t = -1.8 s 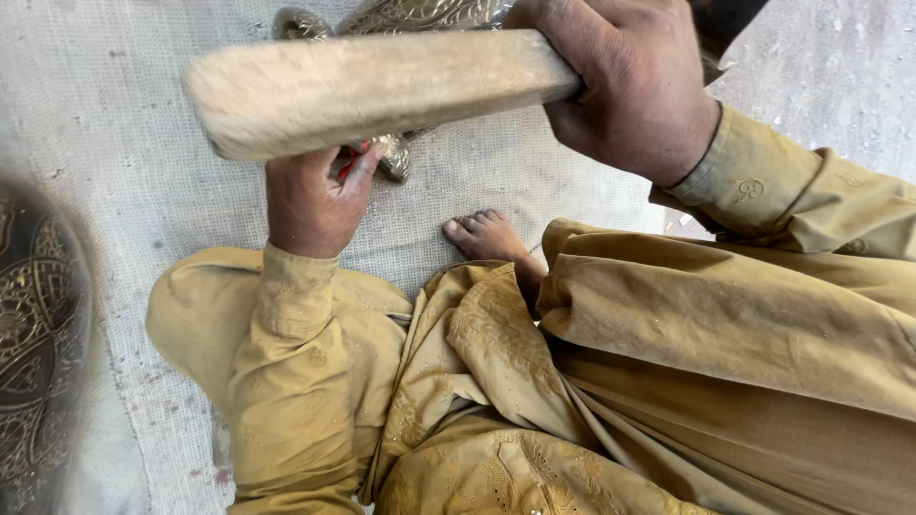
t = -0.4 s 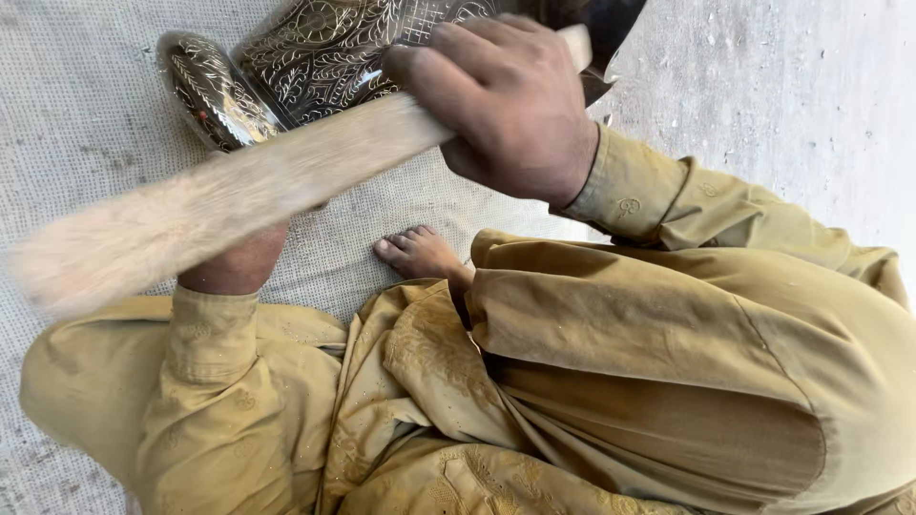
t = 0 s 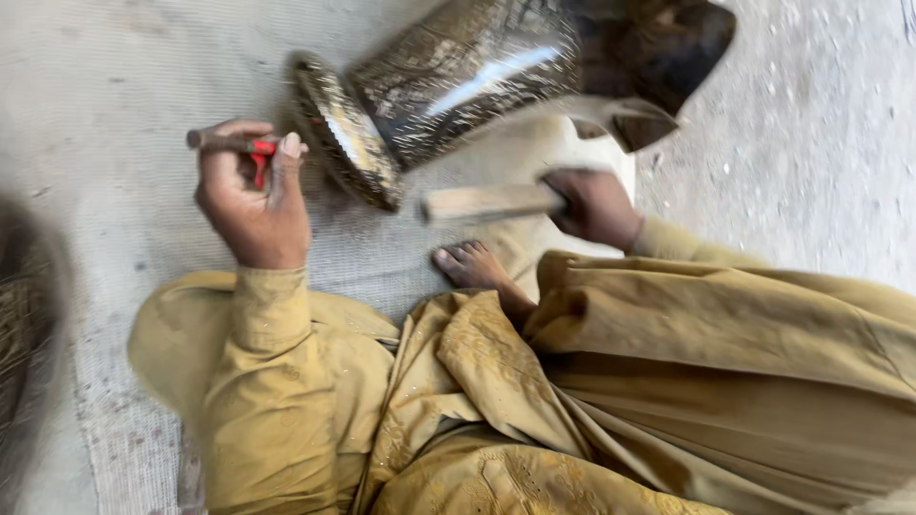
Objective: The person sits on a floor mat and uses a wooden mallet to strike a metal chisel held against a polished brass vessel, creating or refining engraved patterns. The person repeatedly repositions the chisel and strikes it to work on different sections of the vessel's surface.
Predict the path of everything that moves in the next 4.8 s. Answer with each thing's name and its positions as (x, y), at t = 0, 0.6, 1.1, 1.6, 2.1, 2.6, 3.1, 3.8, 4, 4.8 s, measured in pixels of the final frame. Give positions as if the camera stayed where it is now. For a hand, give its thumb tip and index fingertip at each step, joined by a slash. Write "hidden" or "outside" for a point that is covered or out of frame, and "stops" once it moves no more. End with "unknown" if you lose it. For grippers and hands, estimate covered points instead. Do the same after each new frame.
flat wooden mallet stick: (515, 200) (509, 214) (509, 214) (509, 214) (509, 214) (509, 214) (513, 191) (519, 157) (505, 65) outside
metal chisel with red band: (250, 145) (277, 154) (273, 155) (245, 140) (236, 115) (232, 106) (251, 117) (218, 131) (162, 42) (211, 45)
engraved brass vase with fluted rim: (515, 60) (538, 34) outside outside outside outside outside stops
left hand: (294, 134)/(273, 134) (294, 156)/(316, 148) (288, 142)/(308, 149) (245, 104)/(271, 106) (227, 68)/(257, 76) (226, 66)/(246, 56) (251, 89)/(256, 75) (231, 111)/(254, 119) (188, 40)/(177, 30) (240, 44)/(198, 7)
right hand: (544, 208)/(537, 190) (635, 144)/(663, 126) outside outside (685, 476)/(539, 423) outside (416, 174)/(426, 127) (495, 183)/(482, 138) (520, 119)/(487, 55) outside

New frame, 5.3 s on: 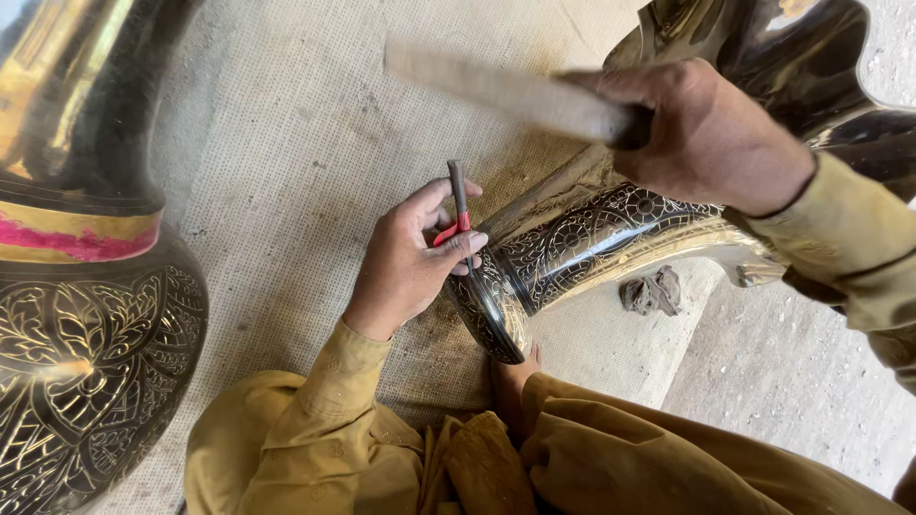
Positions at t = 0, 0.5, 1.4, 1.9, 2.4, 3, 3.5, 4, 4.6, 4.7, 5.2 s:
flat wooden mallet stick: (587, 114) (608, 148) (598, 120) (591, 125) (620, 100) (647, 163) (639, 150) (618, 157) (578, 153) (628, 180) (650, 183)
metal chisel with red band: (464, 217) (467, 223) (452, 231) (451, 234) (464, 225) (478, 227) (481, 230) (475, 238) (462, 250) (463, 248) (483, 242)
left hand: (485, 239)/(481, 194) (488, 244)/(484, 198) (482, 241)/(458, 219) (481, 243)/(453, 220) (488, 243)/(481, 207) (498, 249)/(497, 204) (500, 253)/(501, 209) (496, 250)/(487, 222) (493, 258)/(468, 242) (491, 258)/(471, 239) (504, 263)/(501, 223)
right hand: (625, 137)/(568, 106) (635, 153)/(578, 100) (626, 118)/(549, 78) (619, 130)/(534, 99) (646, 115)/(602, 76) (649, 142)/(609, 120) (651, 156)/(611, 126) (659, 151)/(605, 125) (617, 130)/(546, 124) (626, 143)/(558, 128) (664, 155)/(614, 123)

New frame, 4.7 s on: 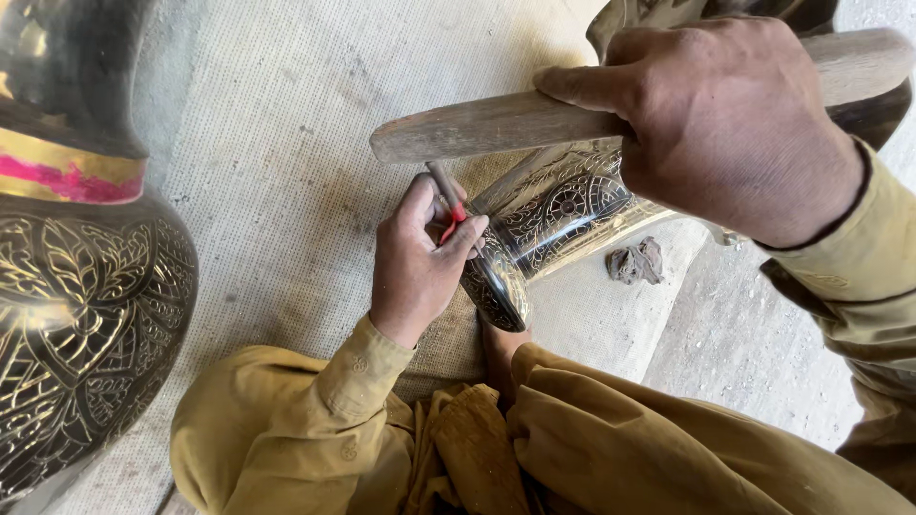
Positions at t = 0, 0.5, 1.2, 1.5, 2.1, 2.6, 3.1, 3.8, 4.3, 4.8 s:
flat wooden mallet stick: (630, 106) (649, 115) (629, 117) (621, 118) (637, 113) (675, 149) (656, 136) (636, 150) (674, 169) (676, 186)
metal chisel with red band: (457, 210) (476, 204) (465, 215) (461, 222) (470, 223) (482, 223) (472, 235) (469, 239) (486, 239) (479, 248)
left hand: (485, 220)/(465, 201) (497, 225)/(494, 184) (491, 227)/(475, 204) (490, 230)/(468, 216) (494, 233)/(481, 211) (504, 241)/(500, 207) (500, 243)/(482, 226) (497, 248)/(479, 233) (508, 256)/(503, 227) (506, 256)/(489, 242)
right hand: (620, 89)/(554, 73) (655, 105)/(607, 72) (638, 110)/(580, 83) (627, 112)/(569, 92) (657, 112)/(598, 97) (685, 128)/(630, 111) (664, 140)/(610, 113) (646, 146)/(586, 115) (695, 158)/(643, 137) (690, 176)/(641, 141)

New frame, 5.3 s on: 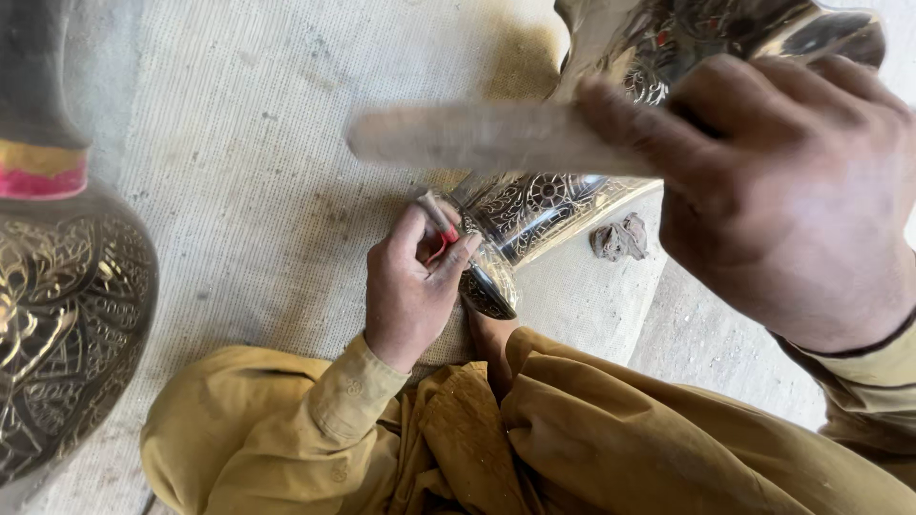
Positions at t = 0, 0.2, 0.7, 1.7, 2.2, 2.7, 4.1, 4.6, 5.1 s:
flat wooden mallet stick: (637, 143) (654, 160) (652, 140) (676, 189) (672, 179) (645, 201) (679, 218) (676, 219) (729, 275)
metal chisel with red band: (448, 232) (458, 230) (462, 231) (468, 239) (468, 239) (456, 256) (472, 251) (472, 256) (464, 256)
left hand: (478, 234)/(457, 225) (484, 242)/(471, 225) (488, 241)/(478, 218) (492, 250)/(480, 228) (493, 251)/(483, 230) (483, 256)/(458, 255) (494, 261)/(483, 248) (495, 262)/(474, 260) (488, 257)/(466, 254)
right hand: (646, 130)/(592, 102) (657, 136)/(605, 117) (671, 145)/(612, 127) (691, 176)/(636, 147) (670, 170)/(628, 140) (644, 189)/(596, 152) (707, 204)/(647, 176) (696, 208)/(639, 173) (654, 245)/(609, 199)

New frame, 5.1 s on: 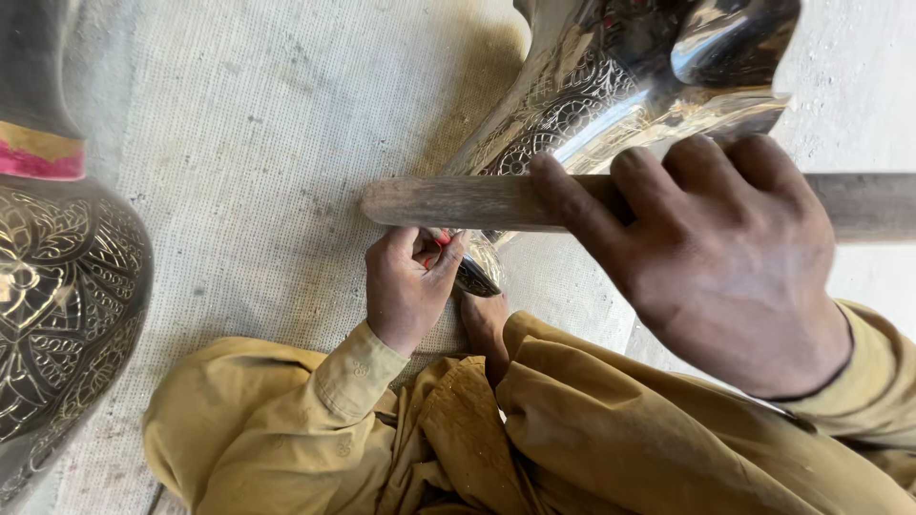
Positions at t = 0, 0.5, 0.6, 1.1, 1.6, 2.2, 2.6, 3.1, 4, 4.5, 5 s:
flat wooden mallet stick: (658, 206) (597, 202) (588, 226) (618, 276) (649, 140) (532, 78) (567, 74) (556, 86) (544, 114) (528, 96) (533, 108)
metal chisel with red band: (442, 237) (324, 172) (332, 183) (359, 248) (410, 204) (420, 195) (429, 192) (418, 196) (415, 204) (426, 196) (433, 203)
left hand: (465, 237)/(445, 236) (370, 171)/(332, 155) (367, 177)/(333, 155) (404, 228)/(365, 201) (445, 193)/(411, 158) (454, 199)/(437, 159) (460, 198)/(447, 160) (450, 199)/(433, 170) (447, 204)/(425, 186) (453, 209)/(442, 183) (454, 212)/(444, 187)
right hand: (593, 188)/(548, 149) (589, 272)/(607, 211) (570, 296)/(596, 236) (594, 310)/(596, 255) (652, 213)/(653, 152) (554, 94)/(535, 81) (574, 88)/(560, 74) (568, 98)/(548, 75) (559, 114)/(537, 99) (562, 124)/(550, 108) (578, 126)/(562, 104)

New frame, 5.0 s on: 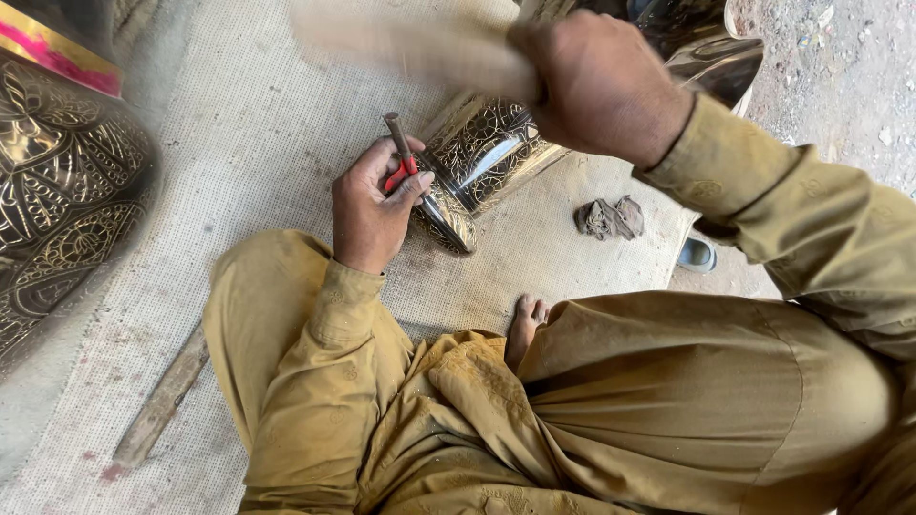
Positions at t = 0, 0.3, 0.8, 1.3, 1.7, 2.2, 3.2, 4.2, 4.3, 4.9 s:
flat wooden mallet stick: (494, 69) (523, 77) (468, 59) (510, 89) (504, 65) (525, 95) (486, 92) (504, 96) (526, 89) (454, 83)
metal chisel with red band: (409, 163) (405, 164) (400, 171) (401, 178) (410, 169) (420, 168) (405, 179) (417, 171) (412, 169) (403, 184)
left hand: (429, 174)/(419, 148) (428, 171)/(412, 156) (427, 174)/(408, 163) (426, 175)/(403, 167) (433, 181)/(422, 156) (441, 182)/(431, 154) (433, 172)/(411, 168) (441, 179)/(431, 152) (439, 178)/(425, 151) (435, 173)/(414, 165)
right hand: (541, 88)/(520, 64) (543, 77)/(517, 53) (534, 83)/(500, 62) (506, 76)/(488, 59) (537, 81)/(515, 63) (542, 90)/(529, 73) (512, 81)/(483, 61) (533, 99)/(521, 86) (544, 88)/(528, 77) (508, 87)/(490, 65)

